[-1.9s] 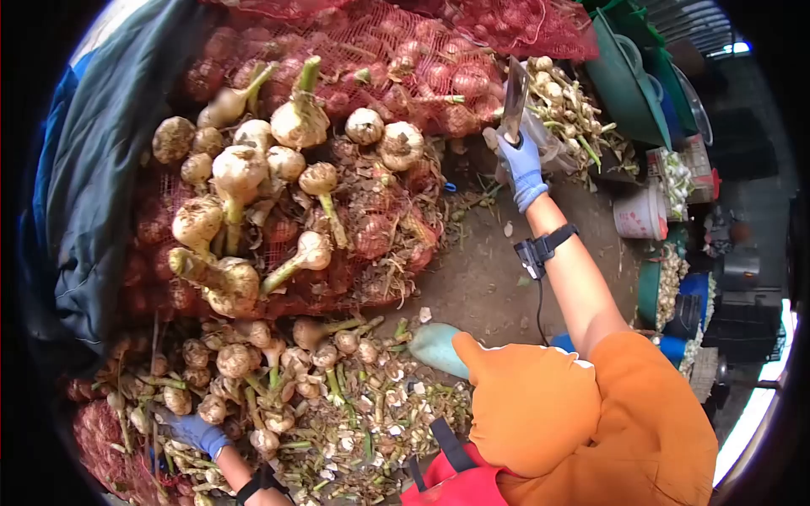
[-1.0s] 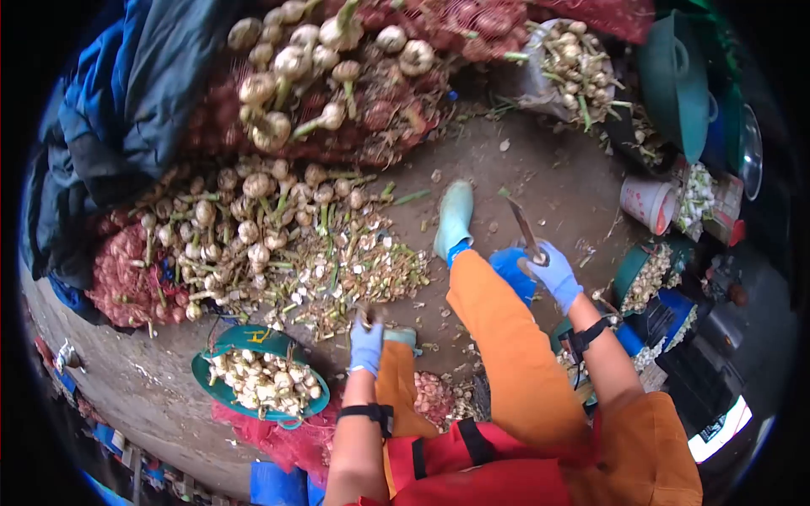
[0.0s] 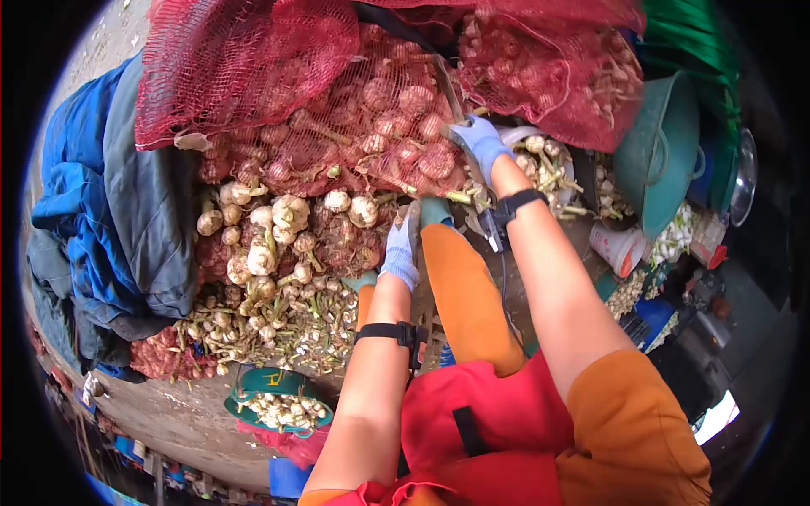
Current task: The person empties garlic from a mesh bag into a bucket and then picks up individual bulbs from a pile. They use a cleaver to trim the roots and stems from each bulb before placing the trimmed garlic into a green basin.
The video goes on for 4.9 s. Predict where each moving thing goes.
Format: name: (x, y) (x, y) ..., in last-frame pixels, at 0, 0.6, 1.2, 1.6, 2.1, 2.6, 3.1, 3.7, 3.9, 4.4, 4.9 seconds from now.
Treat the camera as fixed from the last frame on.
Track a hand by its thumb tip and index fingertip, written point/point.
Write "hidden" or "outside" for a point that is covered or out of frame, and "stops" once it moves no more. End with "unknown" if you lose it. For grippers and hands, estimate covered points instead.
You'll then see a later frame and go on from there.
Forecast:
cleaver with wooden handle: (449, 95) (462, 101) (456, 99) (465, 78) (480, 120) (112, 422) (131, 374) (219, 409) (239, 408) (279, 415) (234, 405)
red mesh garlic sack with red-trimmed edge: (348, 126) (359, 127) (359, 142) (362, 145) (298, 202) (150, 352) (196, 294) (209, 273) stops
blue plastic string: hidden hidden hidden hidden hidden hidden hidden (230, 389) (236, 390) (239, 392) (248, 396)
dirty beige strip of wrapping: hidden hidden hidden hidden hidden hidden hidden (239, 403) (246, 405) (258, 414) (258, 416)
left hand: (414, 201)/(420, 202) (400, 180)/(388, 179) (404, 197)/(404, 188) (374, 200)/(380, 190) (284, 322)/(285, 308) (150, 427)/(145, 411) (212, 385)/(209, 373) (244, 411)/(239, 400) (248, 412)/(243, 401) (249, 415)/(249, 405) (256, 420)/(254, 409)
right hand: (445, 126)/(455, 126) (457, 136)/(462, 136) (453, 124)/(462, 134) (470, 102)/(474, 113) (494, 246)/(490, 199) (128, 434)/(135, 426) (138, 375)/(148, 376) (238, 433)/(248, 424) (258, 428)/(271, 425) (291, 432)/(304, 426) (251, 422)/(266, 416)

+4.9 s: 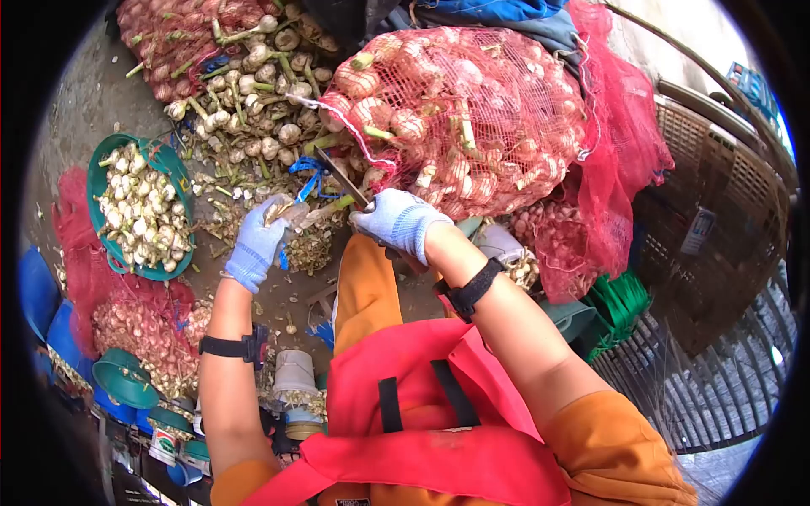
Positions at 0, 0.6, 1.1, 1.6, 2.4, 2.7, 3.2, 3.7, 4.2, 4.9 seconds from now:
cleaver with wooden handle: (344, 181) (357, 185) (474, 236) (572, 219) (603, 192) (612, 184) (586, 164) (560, 146) (554, 159) (548, 175)
red mesh garlic sack with red-trimmed edge: (458, 124) (458, 124) (476, 118) (544, 129) (606, 154) (609, 156) (588, 144) (560, 141) (551, 147) (519, 136)
loose empty red mesh sack: (618, 133) (618, 133) (618, 133) (618, 133) (629, 164) (604, 158) (591, 149) (579, 147) (575, 156) (575, 156)
blue plastic string: (305, 183) (299, 193) (228, 232) hidden hidden hidden hidden hidden hidden hidden
dirty beige strip of wrapping: (294, 213) (289, 217) (329, 171) (407, 223) (590, 120) (584, 111) (576, 97) (571, 96) (586, 123) (586, 86)
left hand: (291, 214)/(294, 201) (273, 214)/(272, 204) (341, 183)/(324, 164) (425, 229)/(421, 216) (588, 132)/(588, 116) (600, 99)/(593, 85) (577, 101)/(577, 86) (573, 100)/(571, 83) (582, 127)/(587, 119) (588, 88)/(584, 77)
right hand: (357, 219)/(376, 234) (382, 222)/(387, 229) (479, 271)/(485, 276) (554, 241)/(551, 232) (669, 166)/(670, 165) (617, 210)/(608, 207) (568, 142)/(560, 139) (562, 142)/(551, 143) (553, 169)/(544, 164) (544, 186)/(539, 182)

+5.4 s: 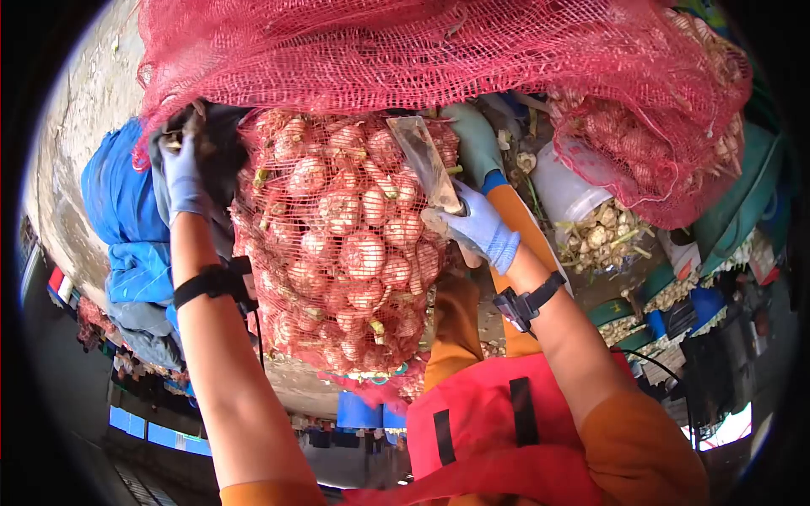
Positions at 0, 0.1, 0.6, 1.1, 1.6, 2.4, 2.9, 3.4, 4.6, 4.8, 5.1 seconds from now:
cleaver with wooden handle: (427, 164) (427, 167) (417, 164) (423, 152) (426, 142) (521, 406) hidden hidden (316, 482) (353, 490) (489, 438)
red mesh garlic sack with red-trimmed edge: (344, 234) (344, 234) (346, 233) (325, 247) (352, 235) (357, 335) (343, 341) (346, 339) (336, 449) (346, 446) (402, 414)
loose empty red mesh sack: (418, 51) (418, 51) (418, 51) (418, 51) (418, 51) (313, 269) (196, 203) outside stops
dirty beige strip of wrapping: (190, 124) (177, 129) (245, 110) (225, 140) hidden hidden (316, 466) (328, 464) hidden hidden hidden
left hand: (197, 127)/(179, 125) (173, 127)/(172, 120) (246, 115)/(248, 119) (228, 139)/(225, 127) (251, 96)/(256, 89) (304, 447)/(286, 436) (321, 485)/(323, 443) (336, 472)/(325, 442) (319, 471)/(299, 471) (327, 475)/(322, 473) (380, 479)/(381, 468)
right hand: (430, 213)/(433, 192) (430, 213)/(433, 192) (425, 208)/(431, 189) (418, 201)/(419, 201) (428, 190)/(424, 188) (500, 423)/(502, 404) (121, 454)/(121, 439) unknown

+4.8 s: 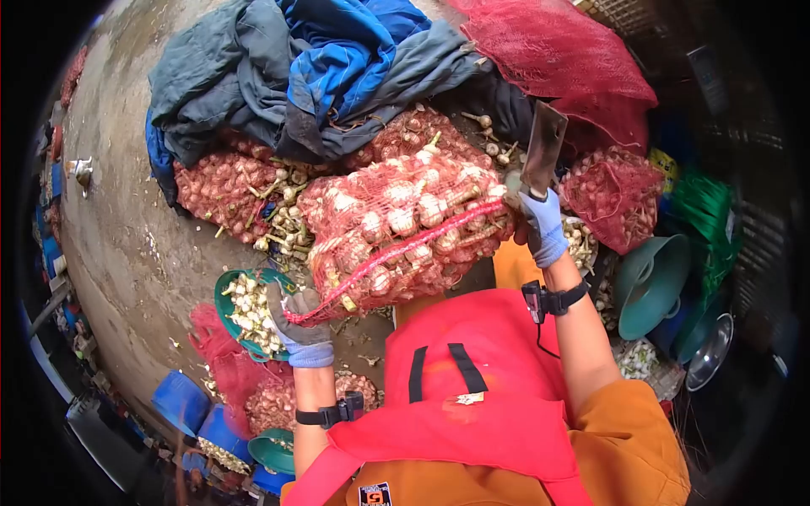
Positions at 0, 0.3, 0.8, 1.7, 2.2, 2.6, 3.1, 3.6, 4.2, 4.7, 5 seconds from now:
cleaver with wooden handle: (542, 154) (551, 250) (613, 334) hidden (633, 296) (378, 259) (736, 294) outside hidden hidden hidden
red mesh garlic sack with red-trimmed edge: (405, 228) (435, 273) (479, 390) hidden (358, 343) (299, 380) (309, 418) (296, 462) (274, 413) (212, 489) (167, 467)
left hand: (282, 294)/(283, 282) (339, 354)/(350, 338) (364, 447)/(353, 438) unknown
right hand: (512, 193)/(515, 191) (535, 287)/(538, 286) (605, 389)/(607, 383) unknown

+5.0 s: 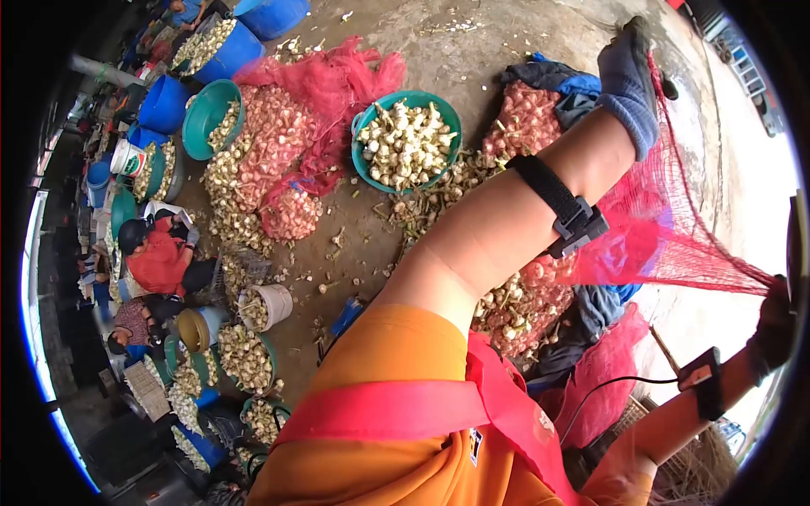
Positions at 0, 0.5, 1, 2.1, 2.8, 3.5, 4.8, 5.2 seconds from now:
cleaver with wooden handle: hidden (756, 306) (712, 346) hidden hidden hidden hidden hidden
red mesh garlic sack with red-trimmed edge: (633, 228) (653, 246) (602, 306) (582, 302) (533, 394) (507, 426) (495, 346) (491, 384)
white bucket full of garlic: hidden hidden (469, 407) (469, 407) (469, 407) (469, 407) (445, 384) (404, 353)
left hand: (660, 25)/(670, 47) outside (563, 213)/(571, 219) (611, 284)/(610, 301) (495, 379)/(518, 364) (489, 417)/(485, 417) (531, 333)/(529, 330) (528, 394)/(529, 391)

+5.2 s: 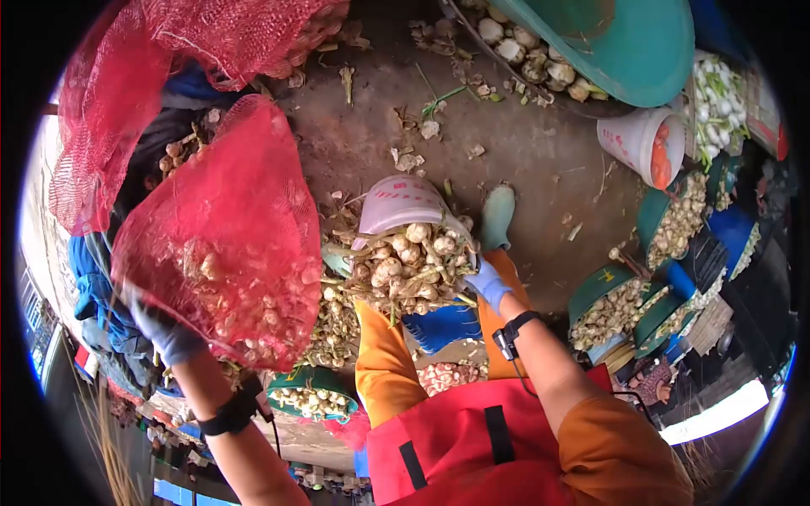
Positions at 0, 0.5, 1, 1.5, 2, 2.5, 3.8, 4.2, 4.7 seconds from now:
red mesh garlic sack with red-trimmed edge: (228, 240) (298, 205) (267, 222) (205, 229) (332, 195) (346, 205) (362, 203) (365, 206) (373, 208)
white bucket full of garlic: (411, 247) (402, 262) stops
left hand: (131, 281)/(136, 256) (362, 202)/(337, 160) (233, 271)/(221, 259) (156, 295)/(154, 257) (319, 267)/(323, 260) (363, 302)/(357, 290) (299, 250)/(309, 239) (317, 278)/(329, 259) (359, 298)/(369, 284)
right hand: (459, 276)/(462, 255) (389, 221)/(402, 190) (310, 130)/(303, 164) (226, 87)/(212, 94) (463, 180)/(443, 175) (483, 230)/(469, 225) (482, 253)/(481, 242) (485, 247)/(478, 241) (493, 249)/(484, 237)

